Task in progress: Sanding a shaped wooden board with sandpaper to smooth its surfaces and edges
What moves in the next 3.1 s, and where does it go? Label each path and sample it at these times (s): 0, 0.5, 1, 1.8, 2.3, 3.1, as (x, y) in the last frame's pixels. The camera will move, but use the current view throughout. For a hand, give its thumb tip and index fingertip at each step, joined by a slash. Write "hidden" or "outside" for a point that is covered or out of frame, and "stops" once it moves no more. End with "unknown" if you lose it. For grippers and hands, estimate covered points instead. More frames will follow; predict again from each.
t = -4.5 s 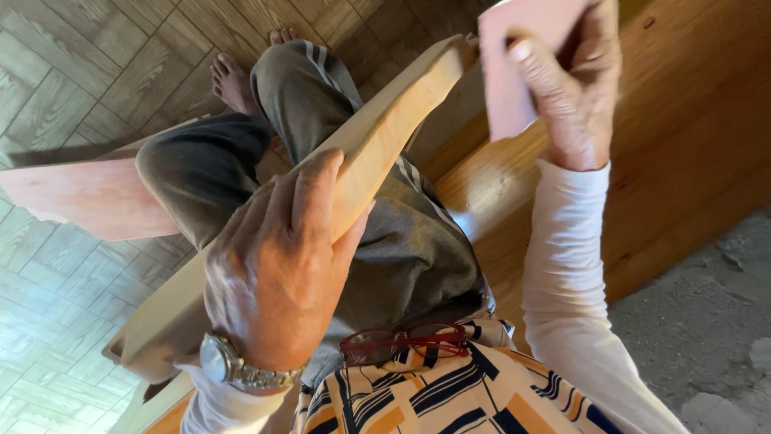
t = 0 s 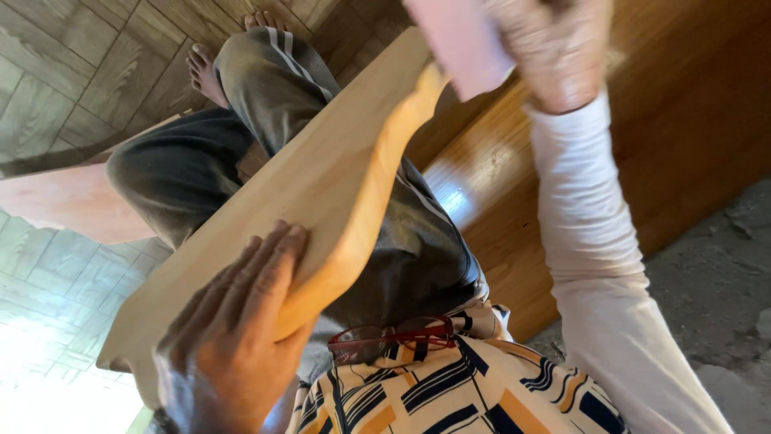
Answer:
shaped light wooden board: (283, 211) (252, 150) (220, 134) (202, 149) (198, 163) (189, 189)
pink sandpaper sheet: hidden hidden hidden outside outside (418, 31)
left hand: (309, 269)/(301, 232) (241, 175)/(150, 134) (183, 103)/(88, 84) (215, 126)/(113, 99) (223, 134)/(119, 108) (252, 168)/(163, 155)

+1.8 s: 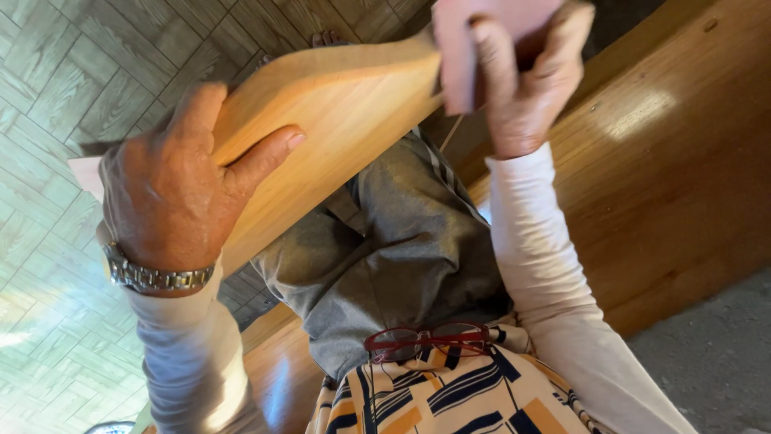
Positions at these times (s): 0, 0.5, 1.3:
shaped light wooden board: (283, 157) (279, 168) (274, 189)
pink sandpaper sheet: (484, 42) (471, 46) (494, 77)
left hand: (297, 139)/(222, 109) (305, 146)/(228, 117) (328, 177)/(260, 159)
right hand: (482, 29)/(534, 24) (469, 20)/outside (488, 47)/(533, 2)

